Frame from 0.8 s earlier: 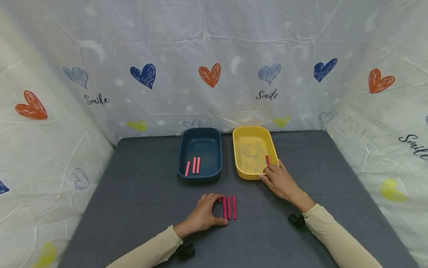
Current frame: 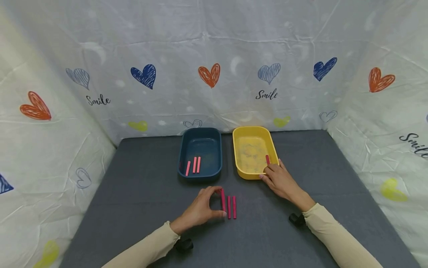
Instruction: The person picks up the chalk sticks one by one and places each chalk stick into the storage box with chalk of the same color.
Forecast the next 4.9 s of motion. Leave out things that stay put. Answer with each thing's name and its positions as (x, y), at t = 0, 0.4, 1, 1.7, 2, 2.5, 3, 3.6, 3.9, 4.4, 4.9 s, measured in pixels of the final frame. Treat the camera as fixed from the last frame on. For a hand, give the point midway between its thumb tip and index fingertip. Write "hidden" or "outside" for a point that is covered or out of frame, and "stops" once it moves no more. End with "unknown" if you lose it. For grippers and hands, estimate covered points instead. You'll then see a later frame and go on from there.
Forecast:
dark pink chalk stick: (223, 200) (224, 189) (232, 175) (241, 165) (244, 161) (251, 156) (255, 153) (259, 152) (259, 151) (261, 157) (261, 158)
left hand: (212, 198) (213, 187) (220, 174) (229, 165) (232, 160) (238, 155) (242, 153) (247, 151) (247, 152) (249, 156) (250, 159)

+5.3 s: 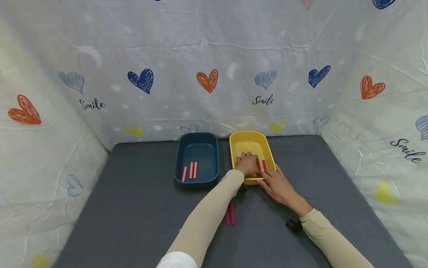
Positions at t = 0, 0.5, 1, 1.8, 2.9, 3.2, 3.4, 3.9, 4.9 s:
left hand: (246, 165) (247, 163) (247, 156) (245, 154) (236, 175) (229, 180) (226, 182) (221, 190) (215, 207)

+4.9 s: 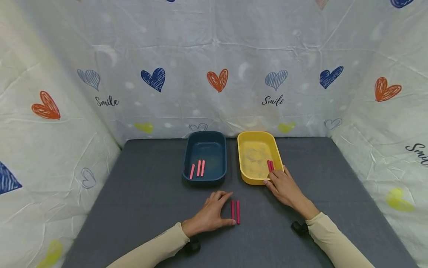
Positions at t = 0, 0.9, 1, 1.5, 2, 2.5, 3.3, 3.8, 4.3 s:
dark pink chalk stick: (233, 211) (233, 211) (233, 211) (233, 209) (233, 206) (234, 201) (242, 185) (249, 180) (253, 171)
left hand: (222, 205) (221, 208) (221, 209) (220, 208) (221, 204) (221, 199) (229, 184) (236, 179) (240, 171)

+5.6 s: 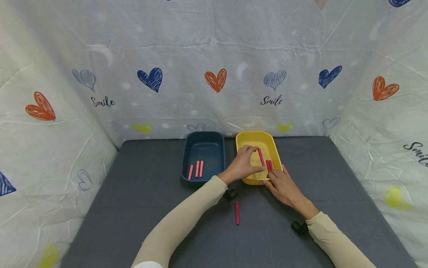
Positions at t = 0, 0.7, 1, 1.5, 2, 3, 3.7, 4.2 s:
dark pink chalk stick: (261, 157) (259, 156) (260, 157) (263, 160) (264, 162) (265, 167) stops

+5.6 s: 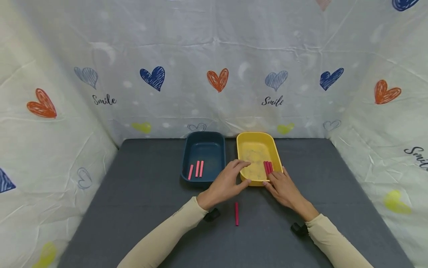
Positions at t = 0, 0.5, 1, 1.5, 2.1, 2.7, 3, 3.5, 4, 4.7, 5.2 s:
dark pink chalk stick: (237, 214) (237, 214) (237, 214) (237, 214) (237, 214) (237, 214) (237, 214) (237, 213) (236, 213) (237, 210) (240, 202)
left hand: (238, 171) (233, 182) (227, 189) (225, 198) (225, 204) (225, 206) (225, 207) (225, 210) (225, 211) (225, 207) (228, 199)

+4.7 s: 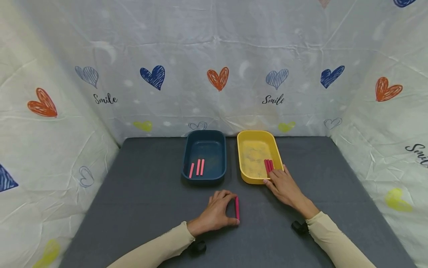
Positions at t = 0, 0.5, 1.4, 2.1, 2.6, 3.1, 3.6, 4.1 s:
dark pink chalk stick: (237, 208) (240, 200) (249, 179) (255, 169) (258, 160) (260, 156) stops
left hand: (226, 206) (228, 198) (237, 178) (242, 168) (244, 160) (246, 155) (249, 155) (250, 157)

